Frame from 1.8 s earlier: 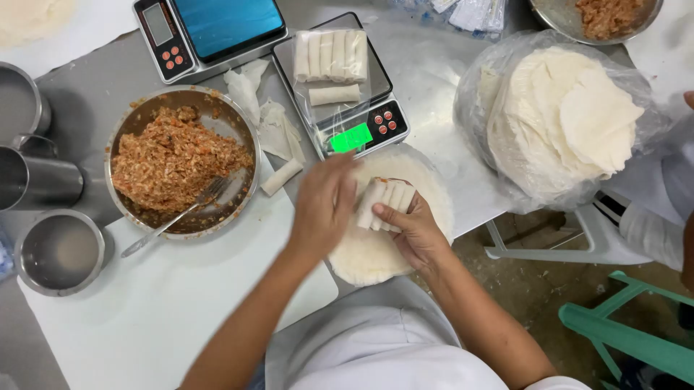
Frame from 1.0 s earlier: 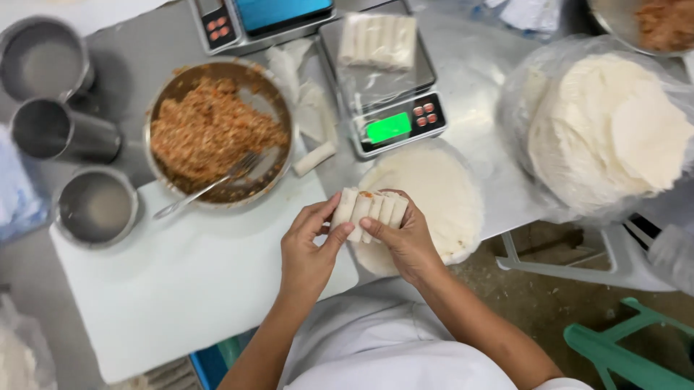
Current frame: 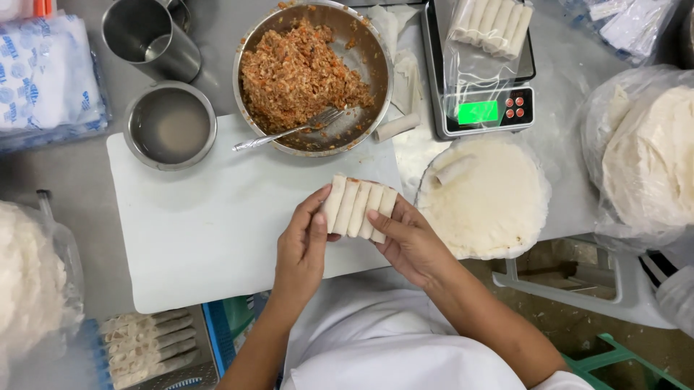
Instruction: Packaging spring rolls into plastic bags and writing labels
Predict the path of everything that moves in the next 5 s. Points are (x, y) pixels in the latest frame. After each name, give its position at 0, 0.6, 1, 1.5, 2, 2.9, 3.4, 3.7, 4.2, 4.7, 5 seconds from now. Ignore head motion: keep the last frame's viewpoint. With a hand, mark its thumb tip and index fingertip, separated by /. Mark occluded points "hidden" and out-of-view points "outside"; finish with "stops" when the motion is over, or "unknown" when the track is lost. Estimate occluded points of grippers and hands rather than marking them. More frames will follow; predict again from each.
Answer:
clear plastic bag of spring rolls: (488, 39) (488, 39) (482, 38) (418, 227) (345, 222) (336, 225) (334, 225) (340, 223) (339, 218) stops
bunch of spring rolls: (360, 208) (332, 207) (251, 257) (183, 275) (171, 308) (275, 325) (285, 330) (291, 306) (299, 282) (300, 247) (308, 232)
left hand: (318, 213)/(326, 186) (337, 227)/(310, 182) (252, 275)/(224, 242) (186, 297)/(153, 259) (174, 331)/(140, 289) (272, 346)/(261, 290) (272, 353)/(279, 294) (282, 325)/(281, 274) (301, 299)/(277, 257) (297, 264)/(283, 220) (305, 251)/(293, 205)
right hand: (365, 209)/(360, 183) (385, 202)/(374, 161) (448, 114)/(457, 100) (465, 141)/(472, 151) (308, 291)/(296, 291) (311, 291)/(319, 295) (318, 293)/(319, 297) (320, 292)/(319, 295) (329, 281)/(328, 271) (380, 222)/(375, 205) (374, 222)/(372, 207)

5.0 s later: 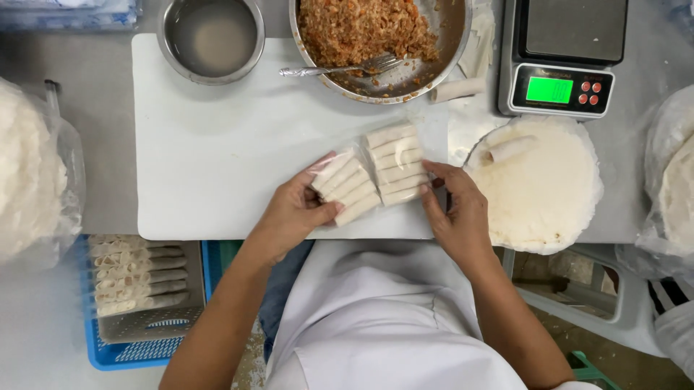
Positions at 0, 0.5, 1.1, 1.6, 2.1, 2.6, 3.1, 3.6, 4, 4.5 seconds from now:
clear plastic bag of spring rolls: (380, 173) (376, 175) (371, 175) (371, 178) (379, 180) (403, 173) (403, 174) (375, 177) (369, 179) (381, 193)
bunch of spring rolls: (346, 187) (342, 191) (349, 192) (349, 195) (358, 200) (386, 196) (388, 194) (354, 192) (351, 194) (362, 203)
left hand: (342, 207)/(335, 155) (333, 215)/(330, 159) (337, 215)/(345, 161) (339, 193)/(342, 162) (314, 227)/(324, 200) (356, 246)/(340, 236) (379, 218)/(401, 207) (273, 213)/(263, 185) (302, 211)/(275, 174) (352, 181)/(367, 158)
right hand: (424, 188)/(425, 172) (424, 187)/(425, 171) (422, 187)/(424, 184) (421, 187)/(422, 187) (431, 193)/(427, 161) (359, 254)/(375, 254) (366, 260)/(366, 266) (342, 254)/(344, 247) (410, 188)/(413, 158) (372, 223)/(401, 169)

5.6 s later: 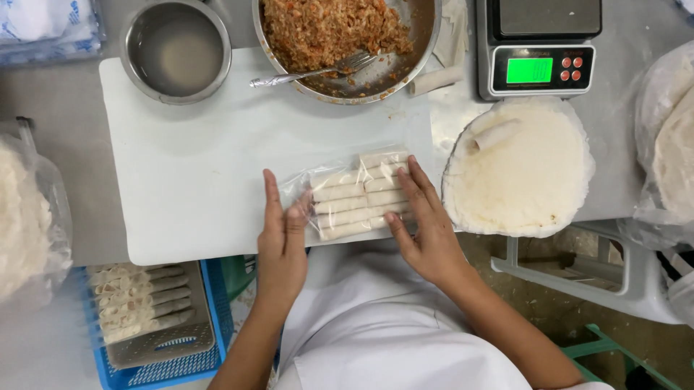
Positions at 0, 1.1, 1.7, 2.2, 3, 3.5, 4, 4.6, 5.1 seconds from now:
clear plastic bag of spring rolls: (360, 195) (431, 205) outside outside outside outside outside outside outside
bunch of spring rolls: (339, 204) hidden hidden (585, 0) (585, 0) (585, 0) (585, 0) (585, 0) hidden
single spring roll: (436, 80) (436, 80) hidden hidden outside outside outside (550, 37) (294, 198)
single spring roll: (497, 134) hidden (474, 143) (463, 153) (473, 163) (443, 98) stops
left hand: (293, 209)/(265, 173) (423, 180)/(423, 182) outside (431, 83)/(434, 82) outside outside outside (525, 63)/(520, 30) (282, 210)/(281, 196)
right hand: (388, 217)/(397, 171) (515, 163)/(495, 139) (513, 151)/(489, 129) (493, 158)/(481, 147) (504, 164)/(497, 147) (459, 149)/(453, 124) (505, 212)/(500, 201) (559, 73)/(573, 54) outside

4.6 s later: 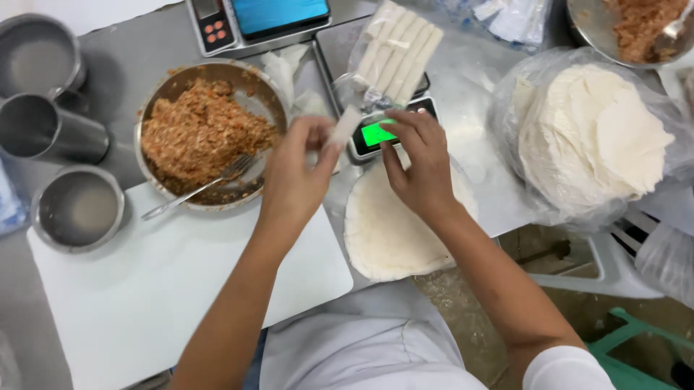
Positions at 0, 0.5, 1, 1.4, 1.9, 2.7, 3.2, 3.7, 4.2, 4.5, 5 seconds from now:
clear plastic bag of spring rolls: (395, 57) (381, 49) (316, 234) (195, 323) (166, 345) (179, 337) (195, 326) (180, 353) (217, 339) stops
bunch of spring rolls: (385, 78) hidden hidden hidden (216, 326) (222, 325) (226, 321) (223, 327) (244, 324) (243, 324) (240, 319)
single spring roll: (344, 128) (200, 303) (139, 309) (116, 325) (116, 325) (116, 325) (124, 318) (125, 357) (170, 345) (175, 335) hidden
left hand: (342, 146)/(329, 123) (195, 316)/(194, 302) (145, 319)/(135, 305) outside/(55, 374) (145, 354)/(110, 328) (154, 331)/(188, 296) (106, 342)/(105, 323) (125, 381)/(111, 368) (160, 363)/(161, 345) (165, 340)/(167, 333) (156, 358)/(159, 346)
right hand: (382, 140)/(380, 127) (414, 49)/(418, 59) (365, 161)/(349, 158) (209, 331)/(187, 332) (229, 332)/(207, 323) (237, 336)/(231, 273) (224, 354)/(203, 300) (164, 304)/(152, 303) (165, 309)/(158, 326) (162, 318)/(161, 324) (170, 312)/(167, 319)

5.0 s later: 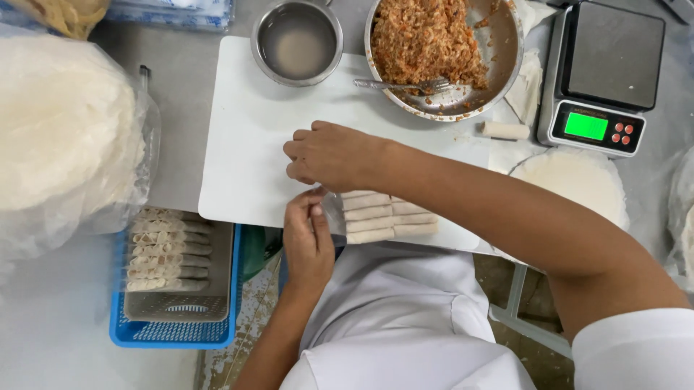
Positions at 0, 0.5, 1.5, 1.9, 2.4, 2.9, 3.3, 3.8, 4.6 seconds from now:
clear plastic bag of spring rolls: (385, 216) (382, 212) (392, 193) (393, 196) (394, 194) (374, 206) (328, 229) (345, 199) (352, 179)
bunch of spring rolls: (368, 217) (366, 214) (374, 201) (374, 202) (374, 200) (355, 217) (309, 241) (324, 205) (333, 187)
left hand: (316, 206)/(318, 198) (325, 206)/(316, 190) (329, 208)/(319, 169) (330, 185)/(308, 147) (330, 199)/(315, 159) (288, 244)/(278, 240) (274, 247)/(280, 239) (281, 191)/(285, 188) (261, 198)/(258, 190)
right hand: (322, 176)/(318, 181) (332, 168)/(317, 158) (418, 216)/(432, 180) (411, 215)/(426, 173) (411, 215)/(421, 174) (400, 221)/(404, 174) (354, 240)/(354, 195) (378, 224)/(384, 183) (387, 214)/(391, 178)

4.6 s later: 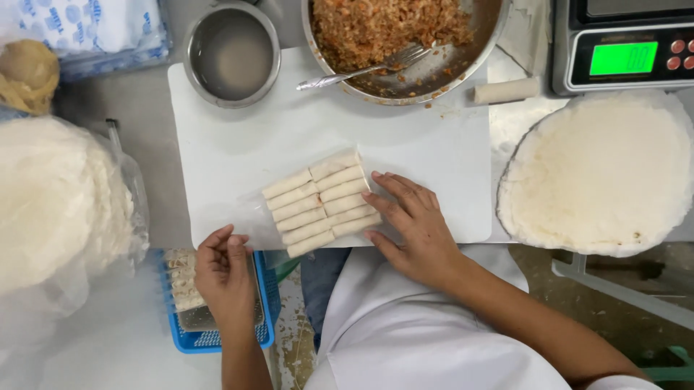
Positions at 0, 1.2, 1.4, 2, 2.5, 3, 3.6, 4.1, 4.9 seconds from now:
clear plastic bag of spring rolls: (320, 203) (299, 213) (300, 213) (302, 215) (304, 213) (306, 212) (281, 241) (112, 334) (314, 214)
bunch of spring rolls: (299, 217) (281, 228) (282, 227) (285, 227) (288, 225) (289, 224) (267, 255) (96, 353) (305, 238)
left hand: (234, 238)/(231, 230) (241, 257)/(216, 226) (243, 262)/(232, 227) (241, 246)/(222, 211) (232, 256)/(210, 217) (233, 243)/(201, 213) (246, 268)/(252, 258) (30, 384)/(42, 384) (290, 276)/(300, 262)
right hand: (367, 231)/(361, 193) (293, 258)/(277, 232) (293, 259)/(276, 232) (309, 258)/(310, 203) (316, 245)/(324, 194) (323, 234)/(325, 188) (296, 259)/(285, 211) (303, 253)/(288, 227) (389, 219)/(377, 199)

